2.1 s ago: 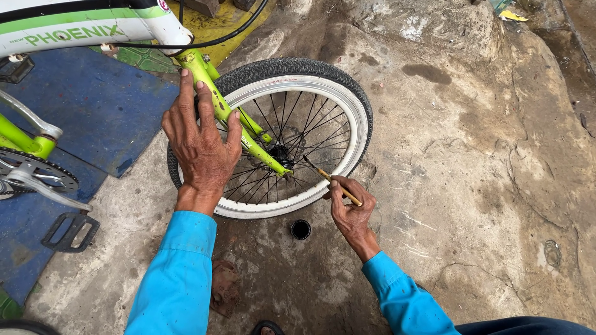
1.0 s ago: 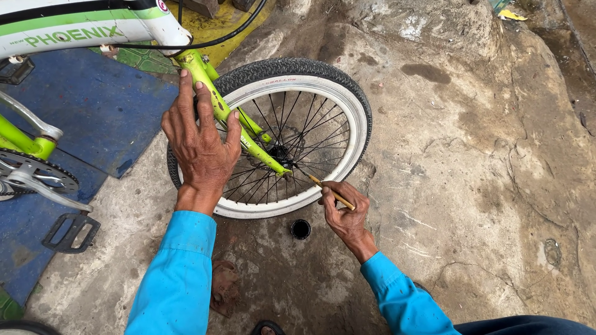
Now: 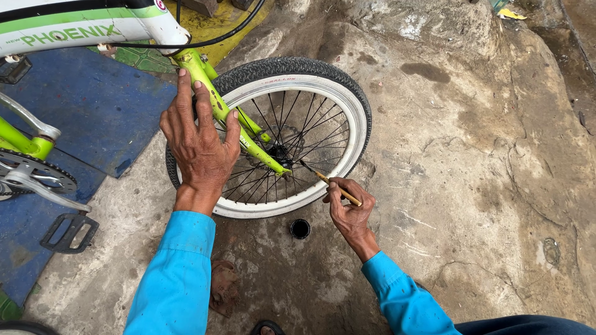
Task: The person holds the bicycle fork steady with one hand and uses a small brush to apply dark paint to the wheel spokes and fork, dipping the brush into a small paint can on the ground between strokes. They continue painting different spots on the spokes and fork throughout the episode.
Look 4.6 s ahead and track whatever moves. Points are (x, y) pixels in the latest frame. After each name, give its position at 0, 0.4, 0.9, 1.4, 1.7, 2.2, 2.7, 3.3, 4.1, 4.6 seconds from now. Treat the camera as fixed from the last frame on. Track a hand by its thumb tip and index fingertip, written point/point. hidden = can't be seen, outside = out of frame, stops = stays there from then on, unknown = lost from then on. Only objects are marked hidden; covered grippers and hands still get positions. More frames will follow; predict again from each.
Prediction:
small wooden-handled paintbrush: (331, 182) (330, 203) (322, 218) (320, 219) (321, 218) (322, 211) (365, 172) (365, 165) stops
left hand: (234, 115)/(202, 84) (239, 110)/(206, 83) (247, 107)/(219, 79) (247, 107)/(220, 76) (246, 107)/(218, 80) (241, 111)/(207, 81) (232, 113)/(198, 83) (227, 115)/(197, 86) stops
right hand: (331, 183)/(328, 181) (332, 200)/(329, 206) (319, 217)/(320, 217) (316, 219)/(318, 219) (317, 218)/(319, 218) (324, 207)/(324, 209) (378, 170)/(368, 167) (366, 168)/(366, 160) (362, 166)/(363, 155) (360, 163)/(362, 152)

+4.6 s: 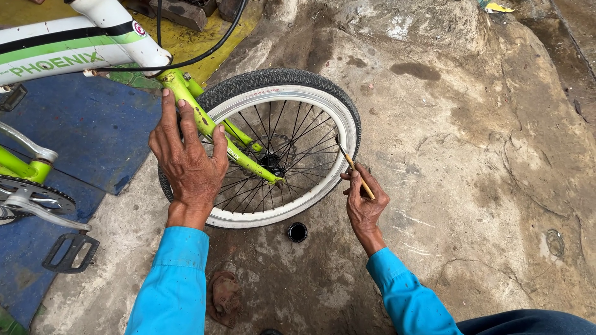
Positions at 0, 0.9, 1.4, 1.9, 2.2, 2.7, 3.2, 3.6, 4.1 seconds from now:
small wooden-handled paintbrush: (355, 168) (355, 167) (350, 169) (343, 173) (349, 167) (339, 170) (335, 167) (341, 152) (337, 144)
left hand: (219, 130)/(184, 101) (217, 129)/(184, 101) (219, 129)/(185, 101) (218, 129)/(184, 101) (218, 129)/(185, 101) (219, 130)/(185, 101) (219, 129)/(186, 102) (223, 128)/(189, 100) (232, 126)/(198, 99)
right hand: (353, 167)/(355, 156) (351, 164)/(354, 152) (346, 166)/(346, 156) (340, 169)/(340, 160) (348, 166)/(348, 157) (337, 171)/(336, 162) (336, 169)/(334, 162) (346, 148)/(342, 150) (340, 144)/(337, 142)

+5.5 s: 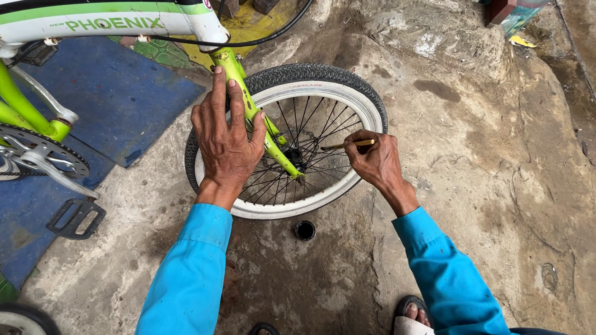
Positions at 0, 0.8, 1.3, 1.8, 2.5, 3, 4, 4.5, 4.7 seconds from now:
small wooden-handled paintbrush: (347, 145) (336, 151) (332, 154) (331, 155) (332, 156) (338, 151) (346, 146) (380, 164) (365, 165)
right hand: (349, 145)/(347, 144) (340, 152)/(335, 150) (331, 154)/(329, 154) (332, 155)/(329, 153) (331, 156)/(329, 155) (343, 150)/(340, 147) (348, 145)/(347, 143) (387, 161)/(385, 160) (368, 162)/(367, 162)

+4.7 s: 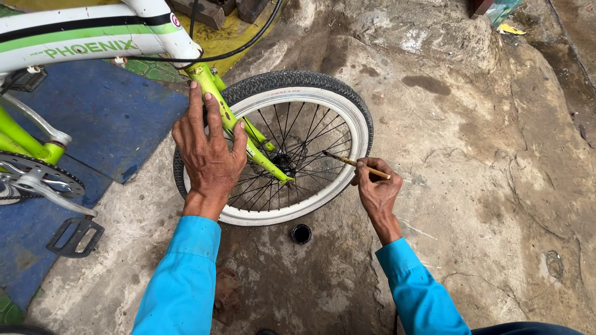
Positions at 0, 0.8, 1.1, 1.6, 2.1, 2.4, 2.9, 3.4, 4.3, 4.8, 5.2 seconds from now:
right hand: (359, 162)/(358, 162) (369, 158)/(367, 159) (371, 158)/(369, 158) (366, 168)/(368, 165) (362, 168)/(364, 163) (361, 169)/(363, 161) (360, 170)/(362, 164) (360, 169)/(363, 161) (348, 171)/(347, 165) (365, 171)/(362, 171) (363, 169)/(362, 165)

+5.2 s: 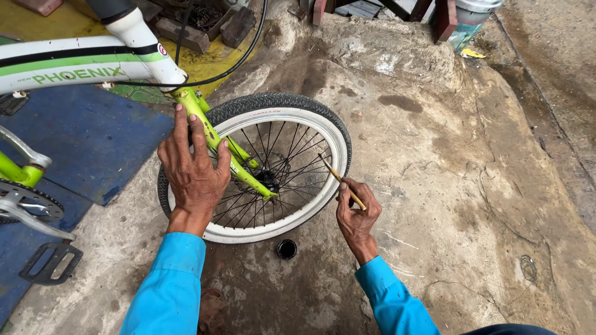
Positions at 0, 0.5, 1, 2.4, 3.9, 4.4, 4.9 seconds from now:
small wooden-handled paintbrush: (342, 181) (323, 201) (304, 236) (308, 232) (345, 187) (352, 190) (350, 190)
right hand: (344, 183)/(343, 180) (330, 195)/(326, 198) (302, 238)/(300, 236) (307, 229)/(307, 228) (349, 187)/(347, 183) stops

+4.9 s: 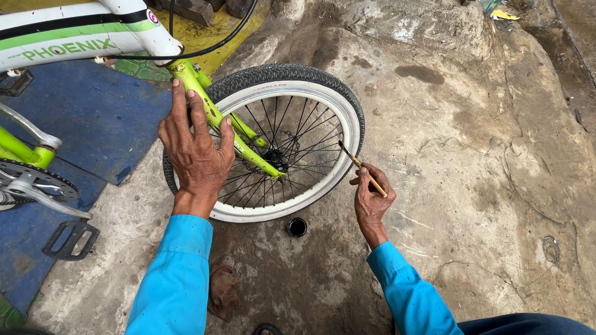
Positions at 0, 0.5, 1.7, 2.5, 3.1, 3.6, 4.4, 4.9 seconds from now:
small wooden-handled paintbrush: (362, 168) (362, 169) (356, 171) (364, 169) (343, 176) (334, 182) stops
right hand: (363, 167)/(363, 161) (362, 166)/(362, 161) (354, 168)/(354, 160) (363, 165)/(364, 159) (341, 174)/(341, 169) (333, 182)/(332, 177) (339, 177)/(337, 172) (339, 179)/(336, 175)

